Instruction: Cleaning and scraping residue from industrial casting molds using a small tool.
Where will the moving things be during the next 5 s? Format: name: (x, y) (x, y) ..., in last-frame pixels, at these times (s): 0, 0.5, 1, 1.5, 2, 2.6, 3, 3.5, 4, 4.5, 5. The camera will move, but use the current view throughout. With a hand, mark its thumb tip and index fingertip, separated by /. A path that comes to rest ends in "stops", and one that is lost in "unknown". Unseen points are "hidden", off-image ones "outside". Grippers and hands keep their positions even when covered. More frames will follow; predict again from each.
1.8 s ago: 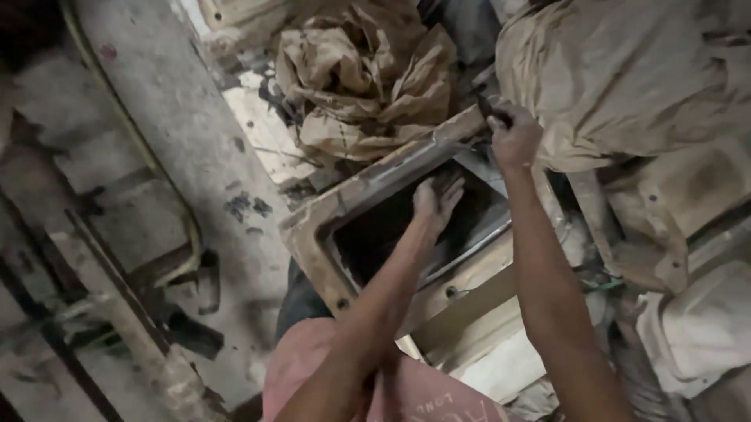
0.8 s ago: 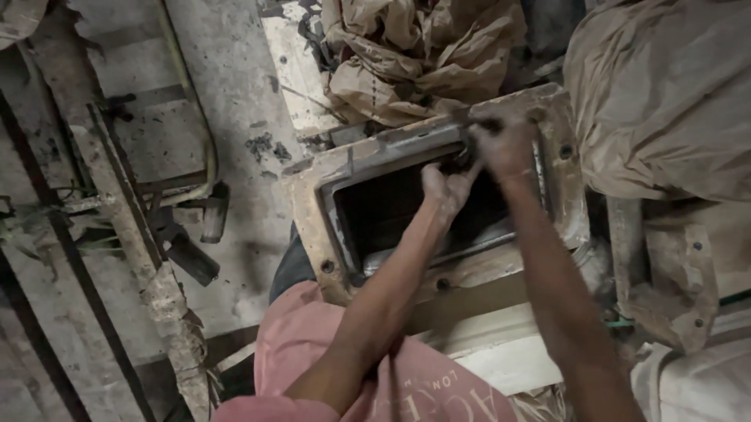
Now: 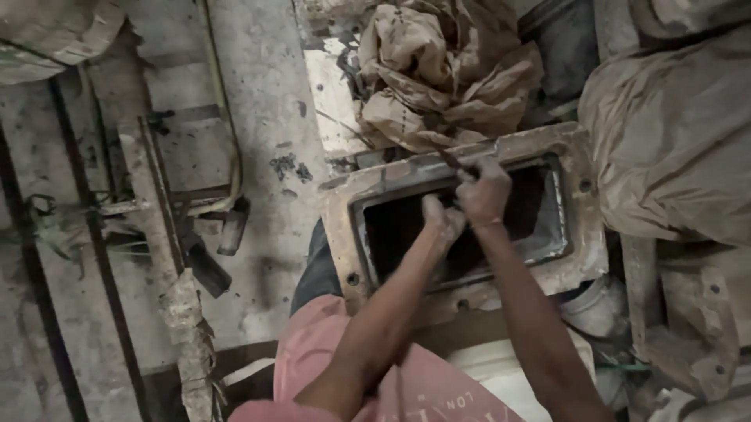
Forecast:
flat metal scraper blade: (453, 163) (459, 153) (427, 162) (417, 167) (385, 175) (344, 207) (351, 194) (342, 216) (349, 261) (374, 247) (355, 256)
dark clump of clay scrapings: (453, 209) (445, 203) (429, 204) (403, 212) (399, 216) (369, 236) (346, 225) (313, 209) (261, 175) (273, 184) (285, 193)
left hand: (442, 182)/(454, 174) (438, 181)/(451, 175) (424, 184)/(437, 179) (387, 194)/(403, 184) (387, 196)/(398, 190) (352, 210)/(367, 206) (240, 185)/(236, 186) (338, 222)/(329, 180) (263, 151)/(272, 156) (262, 189)/(270, 169) (289, 192)/(295, 183)
right hand: (475, 166)/(481, 159) (457, 167)/(465, 159) (440, 174)/(448, 166) (428, 176)/(433, 168) (391, 184)/(390, 174) (358, 216)/(352, 206) (354, 193)/(355, 183) (349, 232)/(354, 221) (349, 274)/(351, 260) (379, 262)/(385, 254) (355, 266)/(360, 254)

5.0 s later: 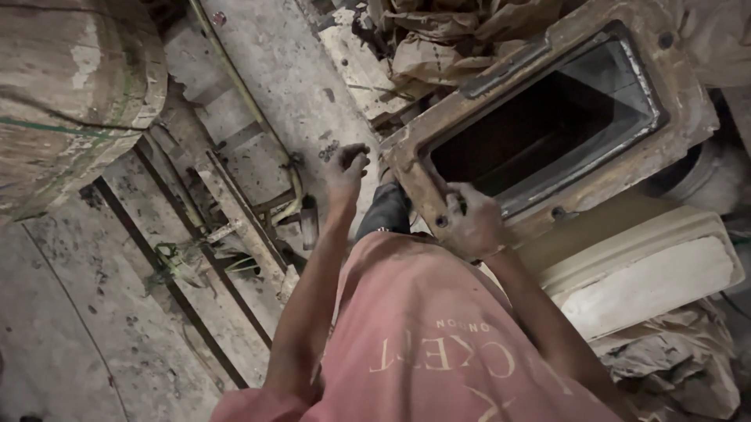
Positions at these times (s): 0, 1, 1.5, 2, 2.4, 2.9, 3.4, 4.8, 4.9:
flat metal scraper blade: (444, 189) (497, 133) (486, 90) (487, 91) (519, 72) (554, 63) (555, 25) (582, 13) (578, 15)
dark clump of clay scrapings: (358, 158) (345, 144) (380, 101) (372, 63) (366, 31) outside hidden (416, 44) (416, 43)
left hand: (362, 156)/(364, 146) (340, 130)/(344, 128) (385, 105)/(390, 88) (445, 82)/(446, 54) (487, 61)/(503, 49) outside (440, 42)/(442, 26) (429, 40)/(434, 42) (430, 41)/(434, 42)
right hand: (447, 197)/(447, 186) (490, 148)/(496, 136) (493, 110)/(482, 82) (494, 114)/(491, 83) (542, 97)/(528, 67) (560, 83)/(551, 56) (563, 42)/(565, 29) (581, 16)/(600, 4) (582, 16)/(604, 5)

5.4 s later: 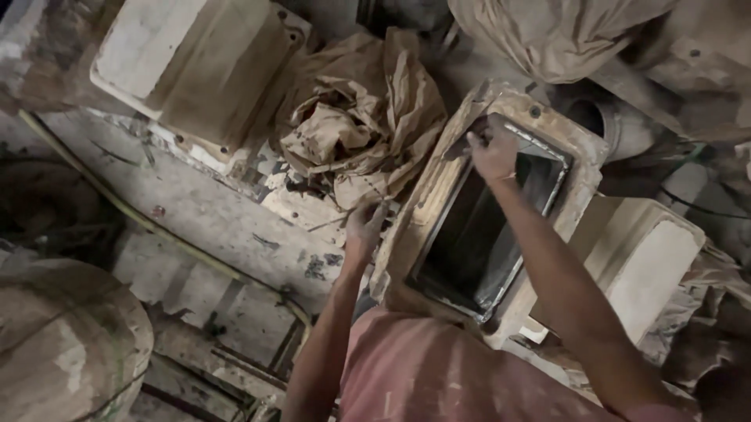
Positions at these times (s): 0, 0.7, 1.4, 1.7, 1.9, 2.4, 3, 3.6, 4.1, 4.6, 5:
flat metal scraper blade: (469, 136) (466, 135) (453, 162) (438, 186) (444, 178) (444, 186) (433, 219) (452, 177) (426, 219) (426, 219) (419, 226)
dark clump of clay scrapings: (372, 212) (370, 220) (373, 220) (374, 223) (374, 223) (378, 226) (357, 230) (337, 233) (362, 234) (369, 237) (373, 243)
left hand: (383, 205)/(387, 204) (381, 216)/(385, 215) (385, 215)/(389, 213) (385, 216)/(388, 215) (386, 219)/(389, 218) (391, 225)/(391, 222) (406, 237)/(402, 228) (341, 224)/(351, 226) (370, 227)/(374, 223) (381, 237)/(380, 228) (387, 242)/(380, 228)
right hand: (467, 137)/(480, 129) (465, 133)/(479, 118) (454, 154)/(471, 132) (443, 171)/(459, 149) (445, 174)/(460, 155) (449, 178)/(461, 171) (431, 221)/(435, 214) (447, 177)/(448, 169) (427, 217)/(437, 219) (426, 219)/(438, 220) (413, 228)/(423, 228)

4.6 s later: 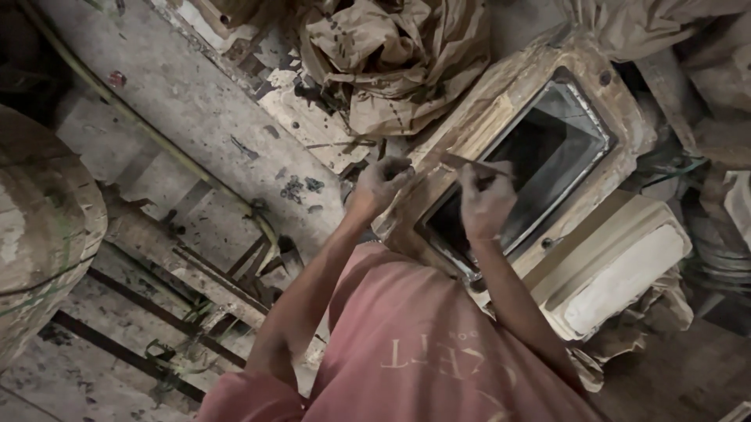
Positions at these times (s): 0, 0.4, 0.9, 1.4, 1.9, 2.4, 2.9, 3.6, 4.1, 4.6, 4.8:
flat metal scraper blade: (469, 165) (459, 171) (517, 162) (536, 75) (587, 69) (675, 146) (647, 177) (609, 219) (479, 304) (501, 304) (428, 277)
dark clump of clay scrapings: (393, 170) (399, 177) (363, 174) (355, 167) (358, 168) (381, 150) (502, 152) (433, 214) (417, 202) (410, 208) (409, 206)
left hand: (408, 174)/(406, 163) (417, 180)/(409, 163) (371, 167)/(374, 168) (359, 154)/(361, 161) (354, 144)/(361, 157) (379, 118)/(384, 143) (507, 140)/(509, 140) (441, 198)/(441, 207) (429, 193)/(430, 191) (429, 197)/(425, 201) (428, 197)/(429, 198)
right hand: (470, 165)/(481, 170) (452, 172)/(461, 174) (526, 163)/(528, 157) (543, 76)/(549, 63) (583, 70)/(591, 71) (671, 144)/(682, 144) (621, 163)/(624, 154) (587, 229)/(596, 210) (480, 311)/(479, 297) (495, 307)/(504, 295) (429, 299)/(438, 289)

